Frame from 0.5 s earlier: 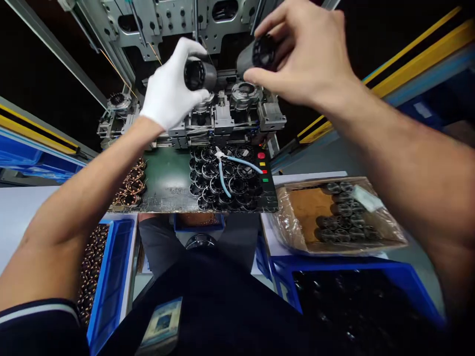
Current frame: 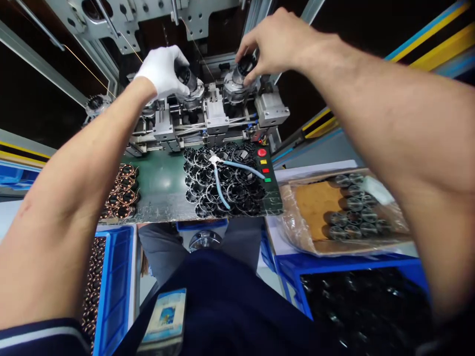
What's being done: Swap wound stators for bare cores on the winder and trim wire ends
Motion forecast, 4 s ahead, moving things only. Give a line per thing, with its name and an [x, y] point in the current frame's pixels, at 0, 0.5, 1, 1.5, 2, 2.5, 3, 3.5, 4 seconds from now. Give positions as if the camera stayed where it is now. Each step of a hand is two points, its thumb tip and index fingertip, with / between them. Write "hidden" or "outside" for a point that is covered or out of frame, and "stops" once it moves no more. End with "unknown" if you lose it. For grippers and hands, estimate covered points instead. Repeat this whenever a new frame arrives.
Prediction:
bare stator core: [186, 77] [189, 73] [189, 79] [193, 87] [187, 92] stops
bare stator core: [244, 67] [242, 76] [240, 83] [239, 82] [231, 85] stops
left hand: [203, 98]/[187, 69] [189, 94]/[190, 67] [193, 102]/[190, 68] [189, 114]/[190, 61] [104, 99]/[100, 67] [98, 132]/[97, 102] [140, 132]/[136, 104] [110, 230]/[104, 218] [81, 223]/[86, 213]

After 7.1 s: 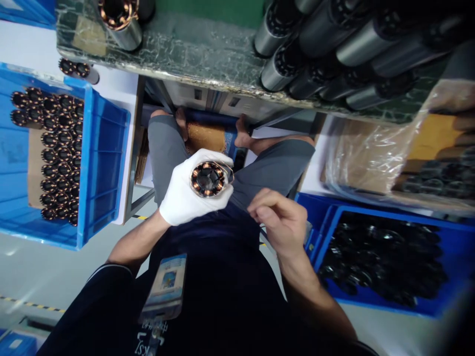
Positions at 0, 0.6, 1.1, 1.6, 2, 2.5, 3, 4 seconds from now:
copper-wound stator: [209, 180] [224, 205] [217, 216] [215, 206] [222, 223] [239, 209] [245, 204] [232, 209]
left hand: [232, 187]/[228, 164] [245, 213]/[241, 152] [250, 223]/[236, 196] [229, 205]/[230, 194] [243, 226]/[241, 210] [241, 233]/[237, 204] [256, 218]/[260, 210] [259, 207]/[249, 211]
right hand: [253, 207]/[247, 213] [247, 177]/[245, 179] [266, 187]/[270, 192] [255, 199]/[256, 183] [244, 217]/[259, 226] [262, 210]/[273, 224] [286, 256]/[265, 228] [286, 212]/[296, 222]

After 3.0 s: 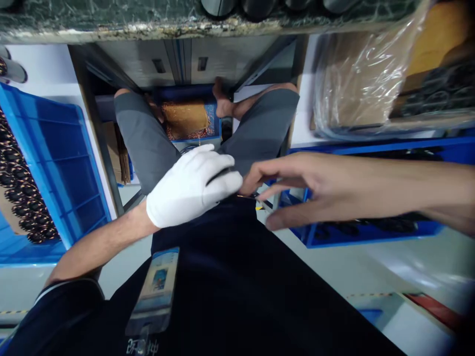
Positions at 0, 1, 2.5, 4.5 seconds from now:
copper-wound stator: [222, 178] [207, 187] outside outside
copper-wound stator: outside outside [122, 136] hidden
left hand: [231, 190]/[235, 179] [223, 177]/[223, 184] [146, 147]/[185, 140] unknown
right hand: [261, 226]/[242, 199] [256, 174]/[270, 183] [179, 151]/[114, 141] [208, 195]/[217, 205]

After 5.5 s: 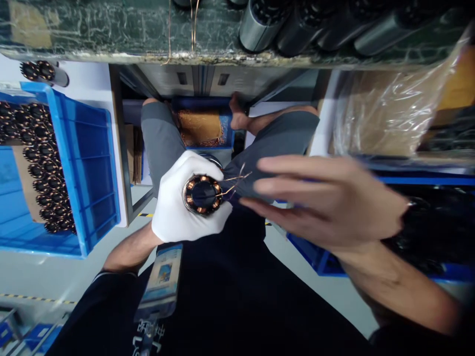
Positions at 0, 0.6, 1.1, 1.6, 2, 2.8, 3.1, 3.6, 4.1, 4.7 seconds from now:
copper-wound stator: [202, 195] [218, 211] [236, 190] [244, 221] [258, 229] [239, 210] [252, 214] [235, 202] [225, 200] outside
left hand: [225, 200]/[221, 185] [222, 202]/[228, 195] [221, 217]/[224, 215] [254, 228]/[250, 229] [271, 228]/[262, 216] [250, 219]/[243, 219] [256, 213]/[257, 201] [251, 222]/[252, 182] [230, 220]/[245, 179] [149, 23]/outside
right hand: [251, 189]/[255, 183] [233, 199]/[217, 194] [249, 206]/[271, 217] [268, 221]/[297, 232] [266, 235]/[282, 245] [264, 210]/[296, 225] [276, 234]/[272, 233] [270, 201]/[275, 208] unknown

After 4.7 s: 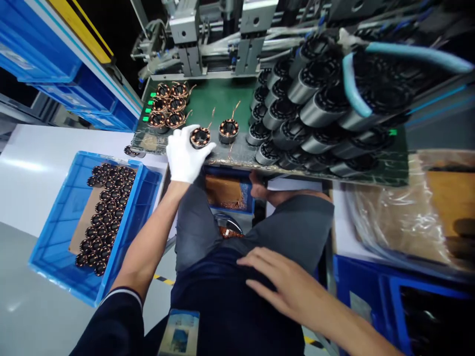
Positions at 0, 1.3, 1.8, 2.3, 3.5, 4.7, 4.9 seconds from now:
copper-wound stator: [200, 138] [211, 127] stops
copper-wound stator: [157, 123] [221, 226] [234, 243] hidden [224, 235] [242, 261] [241, 262]
left hand: [210, 145]/[197, 129] [245, 254]/[241, 201] [258, 260]/[241, 227] unknown
right hand: [249, 278]/[237, 265] [251, 230]/[225, 237] [278, 274]/[271, 281] [271, 272]/[263, 274] [260, 274]/[265, 284] [271, 272]/[266, 268] [268, 259]/[257, 254]

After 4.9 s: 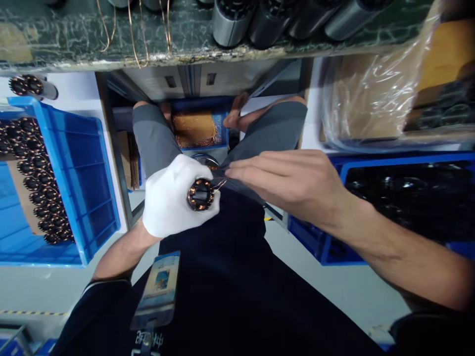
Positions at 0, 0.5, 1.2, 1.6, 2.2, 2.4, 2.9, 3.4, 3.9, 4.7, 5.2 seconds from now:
copper-wound stator: [201, 195] [204, 216] [225, 192] [232, 193] [223, 185] [210, 183] [152, 172] [120, 127] outside outside outside
copper-wound stator: outside outside outside outside outside outside outside [124, 173] [198, 202] [194, 170] [189, 167]
left hand: [215, 193]/[215, 180] [226, 214]/[218, 197] [239, 202]/[235, 197] [245, 202]/[237, 192] [231, 195]/[229, 183] [226, 201]/[221, 179] [173, 183]/[165, 158] [156, 138]/[137, 111] [154, 26]/outside [230, 198]/[192, 107] [224, 181]/[197, 149]
right hand: [233, 181]/[219, 180] [226, 203]/[241, 212] [237, 204]/[259, 208] [261, 217]/[257, 212] unknown

